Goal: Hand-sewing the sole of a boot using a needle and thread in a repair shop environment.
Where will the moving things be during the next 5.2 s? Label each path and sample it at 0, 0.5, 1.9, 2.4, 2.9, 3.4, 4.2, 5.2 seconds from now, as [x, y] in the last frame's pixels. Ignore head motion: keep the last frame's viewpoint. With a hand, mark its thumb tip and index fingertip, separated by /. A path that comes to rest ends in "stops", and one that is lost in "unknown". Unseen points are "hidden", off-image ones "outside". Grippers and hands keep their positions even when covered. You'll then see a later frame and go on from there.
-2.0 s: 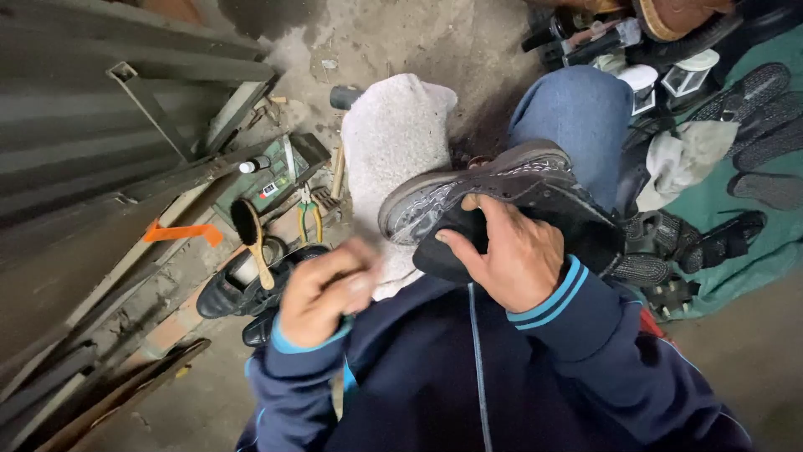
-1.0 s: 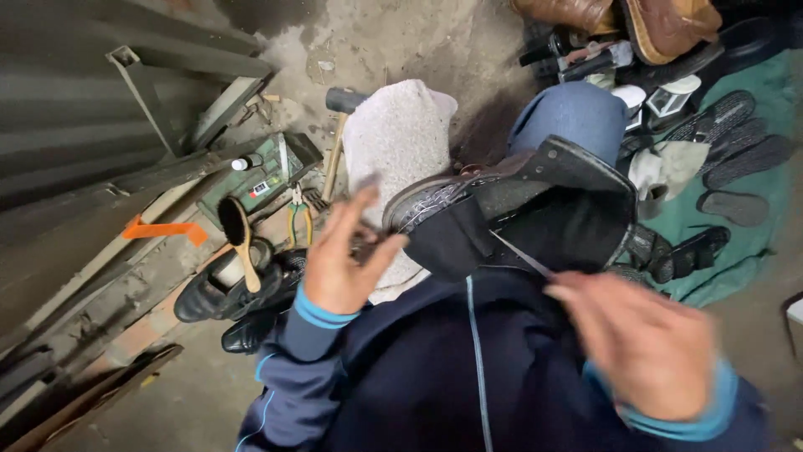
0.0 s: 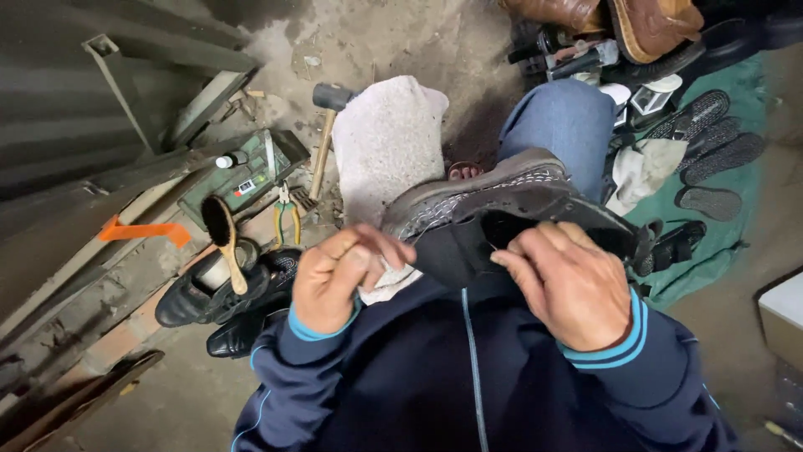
dark grey ankle boot: [508, 216] [507, 210] [510, 216] [513, 216] [519, 214] [508, 210] [516, 214] [520, 204]
wooden-handled stitching awl: hidden hidden [364, 254] [403, 255] [403, 255] [393, 242] hidden hidden
white sewing thread: [420, 234] [400, 256] [422, 220] [422, 220] [422, 220] [422, 220] [561, 255] [413, 219]
left hand: [371, 245]/[377, 285] [410, 223]/[399, 254] [366, 276]/[370, 244] [392, 282]/[409, 259] [392, 282]/[411, 259] [398, 261]/[422, 225] [396, 242]/[397, 229] [417, 238]/[400, 247]
right hand: [501, 251]/[518, 259] [515, 244]/[529, 256] [432, 228]/[454, 226] [445, 224]/[448, 220] [451, 218]/[449, 209] [457, 228]/[452, 215] [630, 301]/[628, 295] [500, 219]/[494, 213]

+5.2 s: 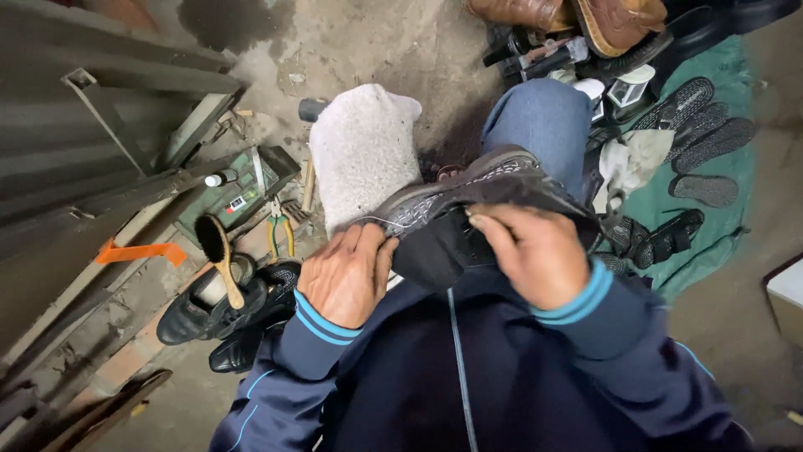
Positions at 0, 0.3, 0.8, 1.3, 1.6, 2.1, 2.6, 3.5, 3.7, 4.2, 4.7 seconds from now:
dark grey ankle boot: [492, 201] [485, 210] [485, 211] [482, 210] [481, 208] [479, 205] [483, 201] [464, 187] [460, 189] [477, 195] [476, 199]
wooden-handled stitching awl: hidden hidden hidden hidden hidden hidden hidden hidden hidden [305, 302] [328, 266]
white sewing thread: [386, 222] [395, 231] hidden hidden hidden [377, 217] [385, 217] [378, 219] [373, 221] [371, 231] [521, 220]
left hand: [394, 241]/[378, 251] [395, 243]/[378, 253] [404, 239]/[383, 247] [407, 237]/[384, 251] [401, 230]/[382, 246] [402, 227]/[381, 240] [398, 234]/[362, 238] [361, 254]/[350, 256] [347, 274]/[354, 258] [344, 295]/[326, 281] [366, 261]/[342, 226]
right hand: [472, 217]/[468, 211] [454, 209]/[457, 201] [458, 209]/[462, 195] [470, 216]/[474, 201] [452, 227]/[458, 202] [439, 234]/[444, 204] [445, 192]/[443, 179] [387, 240]/[423, 184] [387, 234]/[419, 183] [401, 253]/[439, 191] [656, 209]/[668, 198]

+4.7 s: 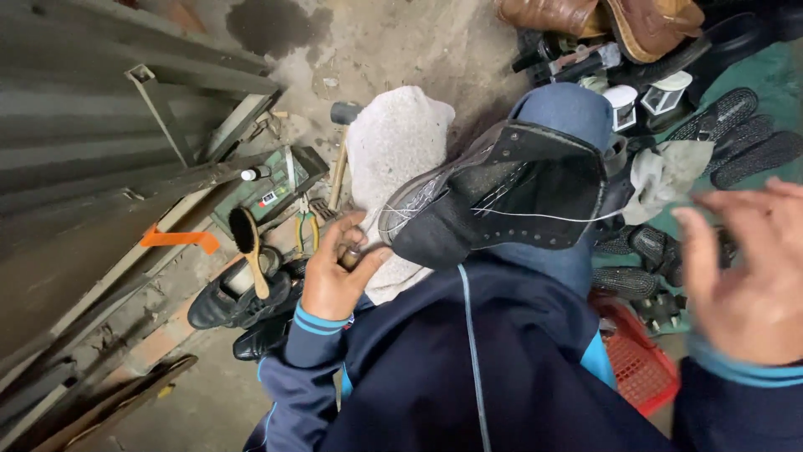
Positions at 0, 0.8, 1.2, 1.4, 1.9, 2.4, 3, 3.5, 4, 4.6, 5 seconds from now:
dark grey ankle boot: [496, 195] [500, 186] [503, 185] [501, 190] [503, 180] [486, 210] [476, 221] [488, 223] [474, 222] [483, 212] [479, 219]
wooden-handled stitching awl: [349, 255] [364, 290] [334, 289] hidden hidden hidden [351, 255] [300, 284] [262, 305] [338, 239] [370, 313]
white sewing thread: [540, 216] [405, 233] [403, 231] [396, 226] [343, 257] [262, 292] [416, 238] [504, 223] [475, 239] [392, 218] [418, 256]
left hand: [385, 252]/[365, 218] [396, 271]/[378, 301] [356, 262]/[345, 295] [367, 230]/[354, 225] [252, 314]/[257, 333] [68, 367]/[87, 381] [399, 254]/[369, 198] [272, 289]/[272, 290] [279, 287]/[275, 281] [377, 234]/[371, 221] [402, 295]/[418, 286]
right hand: [681, 209]/[695, 198] [426, 190]/[451, 198] [434, 196]/[452, 202] [433, 215]/[460, 211] [459, 229]/[477, 198] [424, 234]/[460, 230] [489, 261]/[485, 248] [602, 232]/[606, 225] [498, 244]/[497, 245] [477, 232]/[479, 238] [470, 222]/[469, 217]

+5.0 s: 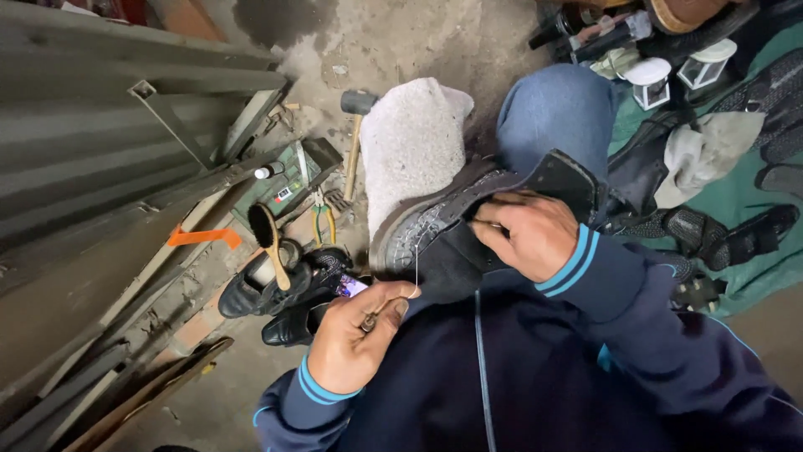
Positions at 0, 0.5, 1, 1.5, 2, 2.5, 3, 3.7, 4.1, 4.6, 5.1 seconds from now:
dark grey ankle boot: [483, 220] [480, 227] [487, 230] [484, 228] [482, 217] [475, 214] [475, 216] [471, 216] [474, 216] [492, 237] [496, 237]
wooden-handled stitching awl: [368, 323] [360, 312] [364, 301] [356, 282] [339, 239] [388, 234] [386, 229] [388, 214] [386, 207] [359, 204] [304, 204]
white sewing thread: [417, 264] [413, 271] [403, 265] [392, 259] [396, 202] [405, 200] [405, 200] hidden hidden [567, 224] [414, 198]
left hand: [399, 305]/[416, 294] [393, 299]/[410, 290] [395, 281]/[395, 273] [386, 263]/[385, 258] [367, 214]/[370, 206] [377, 263]/[386, 230] [383, 245]/[401, 225] [387, 234]/[410, 221] [385, 227]/[411, 209] [363, 219]/[385, 198] [461, 251]/[449, 232]
right hand: [473, 224]/[473, 216] [485, 210]/[503, 233] [482, 281]/[477, 220] [439, 259]/[450, 237] [470, 211]/[470, 185] [447, 212]/[448, 194] [454, 206]/[458, 191] [442, 216]/[443, 192] [439, 209]/[445, 199] [719, 241]/[669, 251] [533, 239]/[569, 189]

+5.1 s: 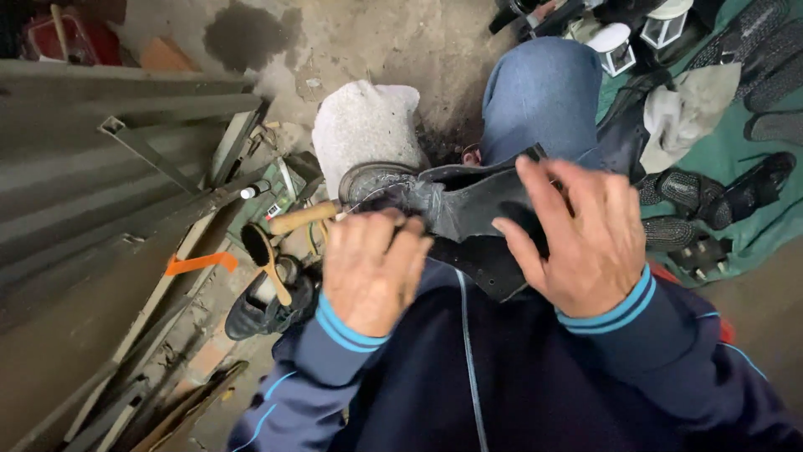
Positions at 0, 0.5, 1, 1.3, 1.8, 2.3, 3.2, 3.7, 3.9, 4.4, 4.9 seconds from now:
dark grey ankle boot: [462, 220] [450, 212] [453, 204] [451, 207] [453, 205] [458, 210] [442, 212] [445, 201] [439, 206] [464, 200] [459, 202]
white sewing thread: [376, 192] [376, 192] [463, 191] [455, 187] [452, 189] [421, 251] hidden hidden hidden hidden hidden
left hand: [430, 239]/[417, 221] [489, 265]/[439, 210] [385, 173]/[355, 180] [383, 180]/[355, 182] [382, 183]/[358, 178] [390, 188]/[361, 176] [406, 185]/[342, 173] [380, 186]/[369, 169] [360, 176]/[335, 195] [373, 172]/[336, 185] [362, 176]/[328, 191]
right hand: [498, 216]/[524, 161] [458, 195]/[459, 202] [497, 197]/[499, 206] [475, 207]/[463, 204] [472, 207]/[465, 205] [438, 279]/[447, 265] [445, 215]/[442, 215] [452, 215]/[468, 225] [439, 235]/[453, 247] [453, 213]/[461, 225] [451, 215]/[449, 221]

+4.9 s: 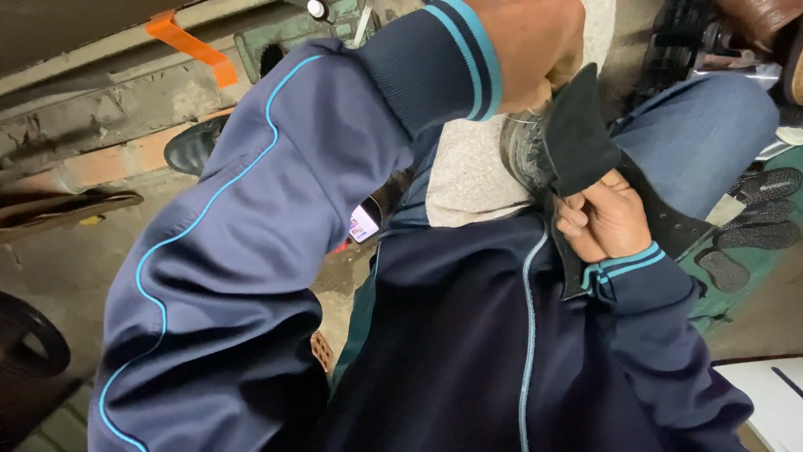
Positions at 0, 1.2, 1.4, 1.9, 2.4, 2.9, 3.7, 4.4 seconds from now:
dark grey ankle boot: [596, 169] [599, 186] [596, 195] [601, 188] [593, 180] [628, 173] [664, 149] [691, 138]
wooden-handled stitching awl: hidden hidden [480, 86] hidden hidden hidden [342, 193] hidden
white sewing thread: hidden hidden hidden hidden hidden hidden [444, 137] [751, 186]
left hand: [535, 75]/[526, 63] [545, 110]/[542, 123] [557, 136]/[557, 119] [537, 120]/[541, 114] [501, 110]/[499, 91] [489, 160]/[469, 162] [369, 191]/[376, 182] [471, 126]/[478, 128]
right hand: [568, 177]/[572, 182] [590, 192]/[583, 190] [574, 196]/[568, 188] [594, 184]/[570, 190] [586, 191]/[573, 167] [576, 129]/[562, 148] [626, 91]/[611, 91] outside

